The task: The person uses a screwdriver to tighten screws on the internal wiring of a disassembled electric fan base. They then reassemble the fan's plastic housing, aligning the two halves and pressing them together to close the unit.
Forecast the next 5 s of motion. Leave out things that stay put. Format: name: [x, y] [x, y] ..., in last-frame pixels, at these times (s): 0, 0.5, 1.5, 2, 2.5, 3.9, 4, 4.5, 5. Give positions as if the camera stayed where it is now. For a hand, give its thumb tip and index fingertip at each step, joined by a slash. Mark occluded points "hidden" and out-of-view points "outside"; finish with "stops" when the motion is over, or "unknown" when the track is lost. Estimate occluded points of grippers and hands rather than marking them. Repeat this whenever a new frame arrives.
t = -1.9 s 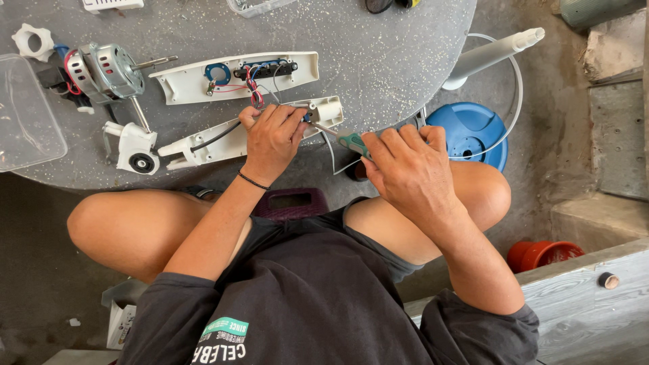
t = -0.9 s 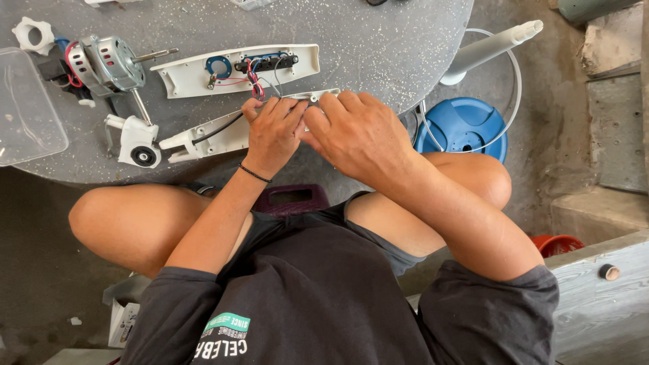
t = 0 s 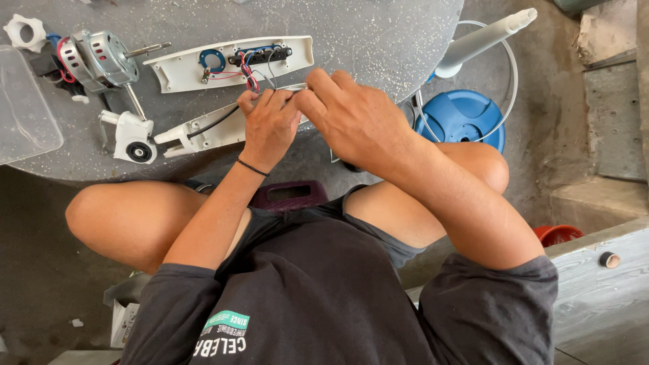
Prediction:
green and grey screwdriver: hidden hidden hidden [325, 124] [321, 121] [319, 112] [314, 111] [312, 113] [310, 115]
right hand: [318, 112]/[312, 101] [310, 100]/[317, 91] [329, 131]/[319, 104] [337, 123]/[320, 92] [332, 128]/[321, 95] [322, 133]/[346, 110] [324, 132]/[328, 105] [326, 128]/[314, 115] [320, 120]/[320, 111]

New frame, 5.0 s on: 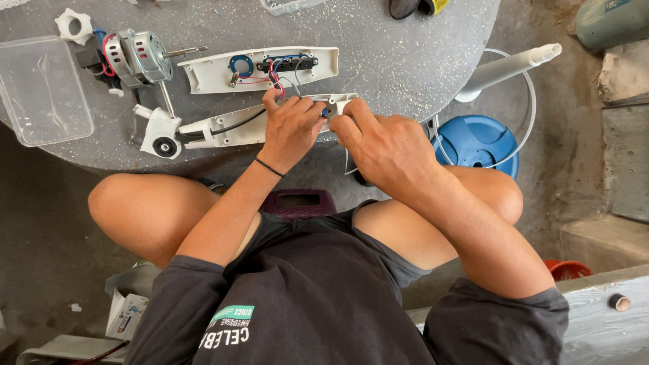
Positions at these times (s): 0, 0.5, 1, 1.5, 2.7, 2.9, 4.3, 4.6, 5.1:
green and grey screwdriver: [335, 126] [333, 128] [340, 123] [438, 82] [453, 50] [449, 55] [366, 92] [353, 88] [349, 88]
white rear housing half: [266, 124] [266, 123] [268, 124] [269, 108] stops
left hand: [324, 120]/[323, 108] [323, 120]/[322, 110] [325, 120]/[326, 108] [303, 105]/[302, 93] [207, 11]/[205, 18] [204, 5]/[203, 13] [259, 80]/[260, 71] [264, 83]/[267, 72] [258, 77]/[265, 74]
right hand: [344, 132]/[345, 123] [348, 141]/[343, 129] [350, 136]/[346, 120] [462, 78]/[503, 52] [498, 63]/[509, 67] [492, 66]/[503, 69] [408, 104]/[413, 95] [395, 96]/[399, 88] [390, 101]/[398, 94]

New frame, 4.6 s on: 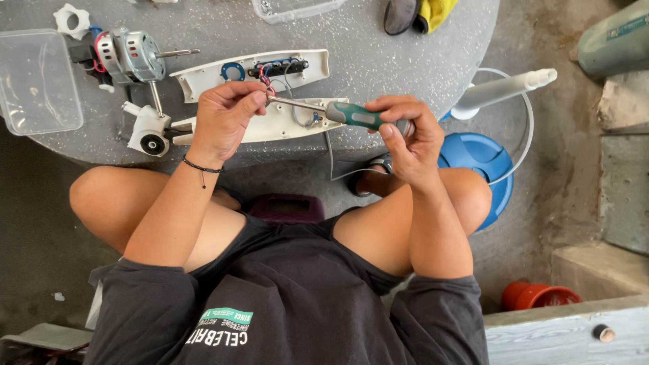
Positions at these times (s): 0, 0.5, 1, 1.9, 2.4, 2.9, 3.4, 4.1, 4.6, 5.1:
green and grey screwdriver: [343, 113] [338, 112] [332, 118] [327, 115] [348, 106] [400, 97] [388, 103] [362, 106] [354, 104] [308, 99]
small metal screw: [270, 97] [264, 93] [260, 96] [255, 101] [264, 102] [317, 96] [322, 115] [317, 116] [312, 116] hidden
left hand: [257, 100]/[261, 90] [251, 94]/[259, 90] [249, 96]/[257, 93] [247, 103]/[252, 96] [260, 109]/[261, 96] [283, 126]/[276, 107] [308, 148]/[307, 124] [307, 137]/[307, 120] [303, 136]/[306, 121] [300, 137]/[305, 121]
right hand: [383, 123]/[387, 116] [378, 128]/[385, 123] [365, 143]/[372, 129] [361, 134]/[370, 116] [393, 110]/[396, 97] [460, 99]/[453, 85] [422, 91]/[427, 85] [366, 103]/[387, 88] [350, 100]/[373, 83] [293, 93]/[291, 54]

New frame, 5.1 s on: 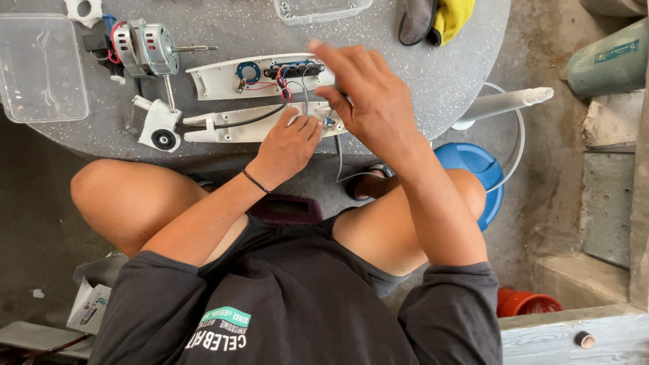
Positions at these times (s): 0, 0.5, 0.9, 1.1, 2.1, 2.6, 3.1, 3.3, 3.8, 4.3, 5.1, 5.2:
green and grey screwdriver: [336, 101] [332, 99] [333, 101] [332, 105] [342, 99] [342, 102] [343, 100] [342, 101] [350, 97] [351, 94] [404, 52] [417, 54]
left hand: [312, 138]/[318, 122] [311, 136]/[316, 122] [311, 136]/[316, 123] [310, 136]/[316, 122] [308, 135]/[315, 120] [308, 135]/[315, 122] [307, 134]/[315, 122] [307, 136]/[314, 122] [307, 135]/[312, 123] [304, 136]/[312, 120] [321, 148]/[319, 122] [322, 149]/[316, 118]
right hand: [321, 95]/[325, 56] [331, 80]/[338, 63] [338, 96]/[334, 82] [326, 93]/[351, 73] [352, 95]/[337, 80] [349, 99]/[345, 75] [343, 88]/[364, 68] [357, 101]/[337, 83] [337, 103]/[349, 76] [345, 102]/[344, 80] [421, 45]/[448, 36] [431, 57]/[452, 55]

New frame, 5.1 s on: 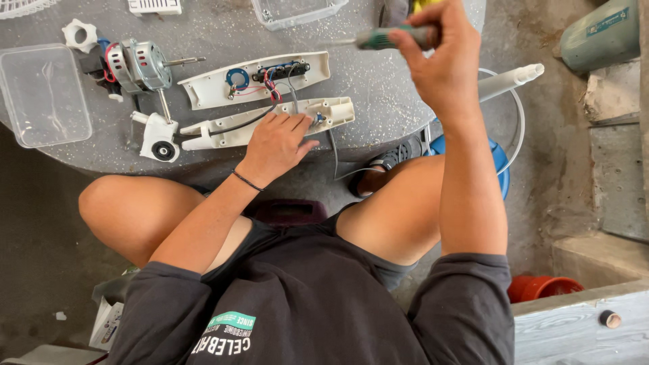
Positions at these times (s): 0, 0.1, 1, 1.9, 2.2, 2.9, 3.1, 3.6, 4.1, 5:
green and grey screwdriver: [377, 40] [394, 42] [375, 64] stops
white front housing half with blue button panel: [257, 80] [257, 80] [257, 80] [257, 80] [257, 80] [259, 76] [251, 73] [255, 78] [269, 98] [261, 99]
white rear housing half: [267, 125] [268, 123] [262, 116] [264, 118] [268, 116] [262, 118] [260, 116] [251, 131] stops
white pivot joint with black round hub: [158, 138] [158, 138] [153, 134] [149, 132] [151, 134] [138, 136] [138, 136] [138, 136] [138, 136] [138, 123]
left hand: [315, 145]/[310, 120] [315, 145]/[305, 117] [186, 156]/[177, 119] [174, 148]/[161, 121] [172, 141]/[164, 103] [220, 89]/[215, 79] [212, 100]/[211, 82] [198, 111]/[202, 92] [207, 103]/[213, 90] [180, 152]/[174, 126]
right hand: [395, 33]/[420, 20] [410, 44]/[430, 39] [346, 128]/[348, 85] [333, 129]/[331, 91] [336, 128]/[331, 90] [328, 120]/[328, 81] [326, 120]/[331, 73] [329, 91]/[338, 40] [317, 97]/[322, 79] [313, 114]/[309, 85]

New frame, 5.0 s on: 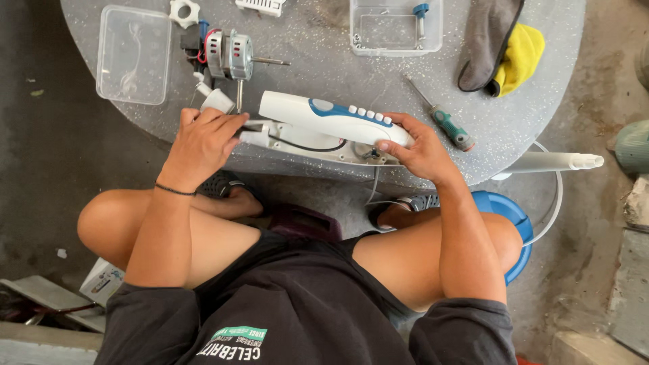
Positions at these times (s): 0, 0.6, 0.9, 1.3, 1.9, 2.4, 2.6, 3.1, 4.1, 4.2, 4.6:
white front housing half with blue button panel: [333, 118] [338, 120] [326, 131] [342, 91] [340, 109] [341, 119] [341, 122] [329, 119] [340, 115] [343, 129] [346, 142]
white rear housing half: [320, 147] [320, 147] [320, 147] [320, 147] [320, 147] [320, 147] [320, 147] [327, 154] [343, 150] [343, 150] [343, 161]
white pivot joint with black round hub: [216, 105] [207, 106] [206, 107] [213, 105] [237, 120] stops
left hand: [239, 141]/[244, 116] [233, 130]/[235, 126] [233, 131]/[228, 132] [239, 118]/[238, 113] [358, 154]/[343, 145] [333, 153]/[323, 139] [330, 141]/[319, 131] [319, 171]/[312, 171] [317, 168]/[324, 99] [311, 164]/[313, 95] [307, 158]/[304, 99]
right hand: [376, 147]/[380, 118] [380, 151]/[387, 121] [372, 158]/[378, 128] [397, 109]/[393, 128] [398, 131]/[392, 133] [395, 139]/[391, 134] [394, 140]/[392, 134] [384, 146]/[383, 132] [389, 139]/[387, 131] [383, 152]/[386, 133] [387, 180]/[399, 144]

